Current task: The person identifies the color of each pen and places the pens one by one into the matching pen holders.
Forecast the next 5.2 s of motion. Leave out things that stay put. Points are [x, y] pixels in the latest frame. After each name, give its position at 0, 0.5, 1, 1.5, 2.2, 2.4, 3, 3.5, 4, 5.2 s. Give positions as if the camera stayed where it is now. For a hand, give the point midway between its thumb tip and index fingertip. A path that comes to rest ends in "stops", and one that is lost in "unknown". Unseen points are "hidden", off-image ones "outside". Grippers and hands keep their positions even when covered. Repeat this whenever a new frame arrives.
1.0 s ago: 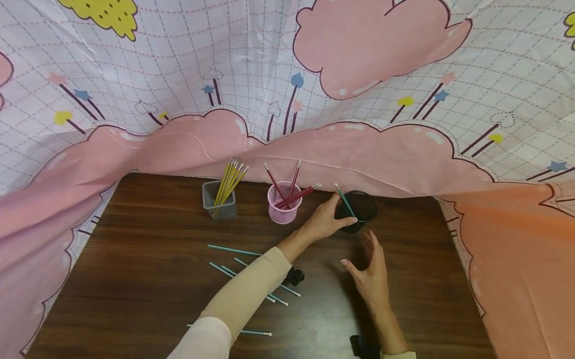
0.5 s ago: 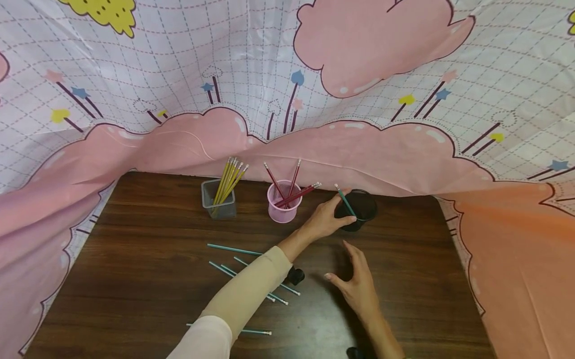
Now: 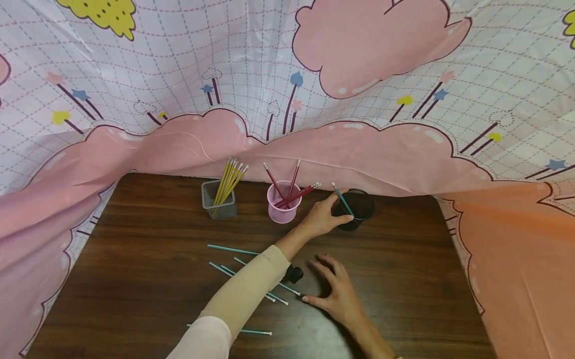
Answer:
teal pencil with white eraser: [280, 284] [280, 284] [279, 283] [304, 272] [338, 254] [345, 248] [380, 220] [388, 197] [372, 207] [365, 197]
left hand: [352, 203] [351, 202] [351, 203] [351, 203] [351, 203] [351, 203] [351, 203] [351, 203] [350, 203] [328, 218]
right hand: [311, 278] [299, 290] [303, 285] [335, 268] [377, 240] [385, 233] [418, 203] [426, 180] [395, 186] [359, 201]

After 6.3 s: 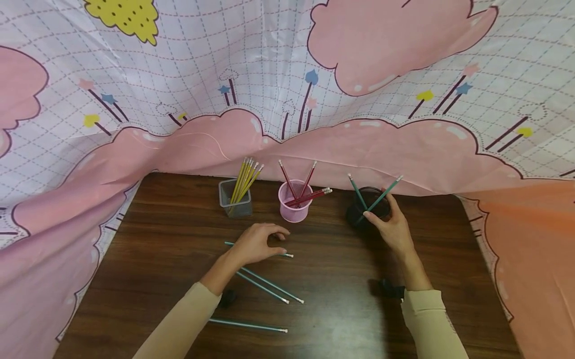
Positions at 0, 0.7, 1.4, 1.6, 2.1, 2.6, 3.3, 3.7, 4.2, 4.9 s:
teal pencil with white eraser: [259, 249] [258, 249] [266, 242] [268, 242] [277, 237] [301, 232] [349, 212] [352, 194] [358, 183] [371, 190]
left hand: [291, 241] [276, 251] [281, 240] [282, 238] [289, 233] [311, 227] [353, 203] [352, 186] [358, 174] [363, 178]

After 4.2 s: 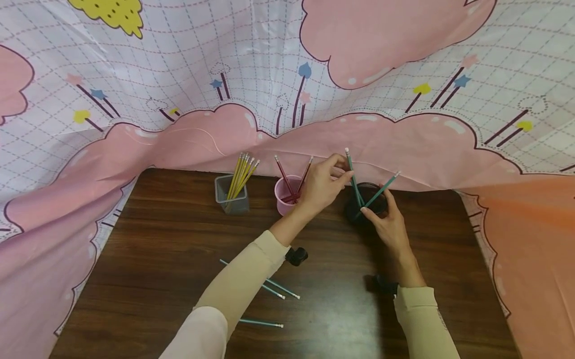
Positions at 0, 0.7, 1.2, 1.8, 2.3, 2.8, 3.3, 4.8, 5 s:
teal pencil with white eraser: [354, 179] [369, 186] stops
teal pencil with white eraser: [243, 321] [243, 321] [243, 321] [243, 321] [243, 321] [243, 321] [243, 321] [242, 314] [243, 303]
left hand: [354, 170] [359, 174] [340, 183] [307, 197] [290, 214] [277, 247] [269, 266] [258, 314] [259, 304]

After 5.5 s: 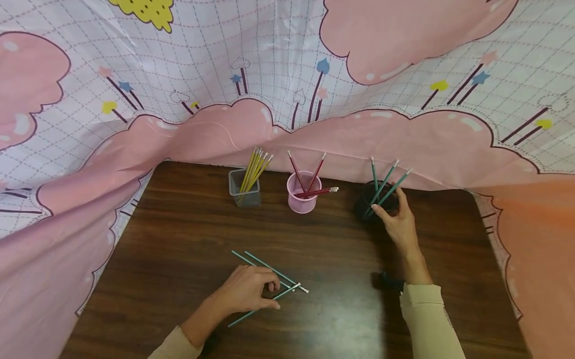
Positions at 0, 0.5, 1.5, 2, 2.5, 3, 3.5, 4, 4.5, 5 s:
teal pencil with white eraser: [264, 304] [267, 301] [283, 266] [291, 248] [308, 239] [323, 225] [330, 219] [345, 213] [361, 196] [369, 180]

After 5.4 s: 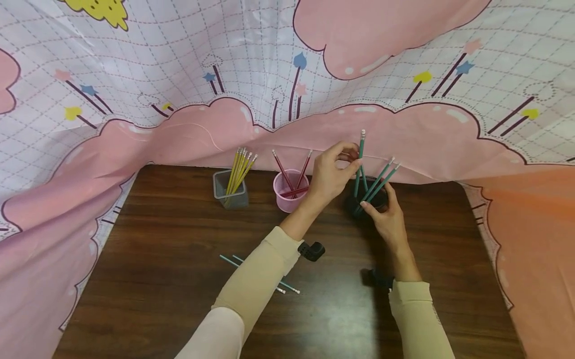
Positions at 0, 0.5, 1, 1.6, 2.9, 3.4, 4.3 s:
teal pencil with white eraser: [359, 165] [359, 183] [373, 184] stops
left hand: [363, 158] [367, 157] [349, 159] [308, 202] [275, 232] [277, 260] [274, 273]

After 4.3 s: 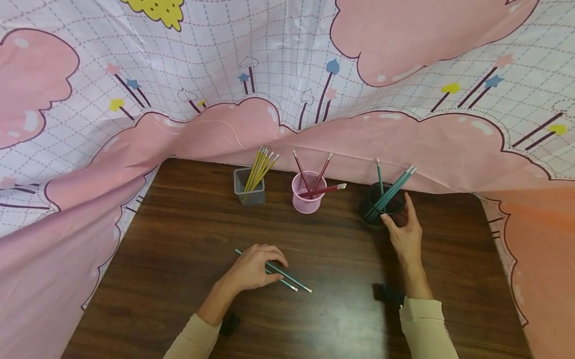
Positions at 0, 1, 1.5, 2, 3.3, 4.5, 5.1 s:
teal pencil with white eraser: [279, 271] [280, 270] [280, 267] [281, 258] [304, 229] [347, 203] [357, 187]
left hand: [289, 271] [290, 272] [290, 269] [291, 258] [311, 227] [351, 200] [360, 184]

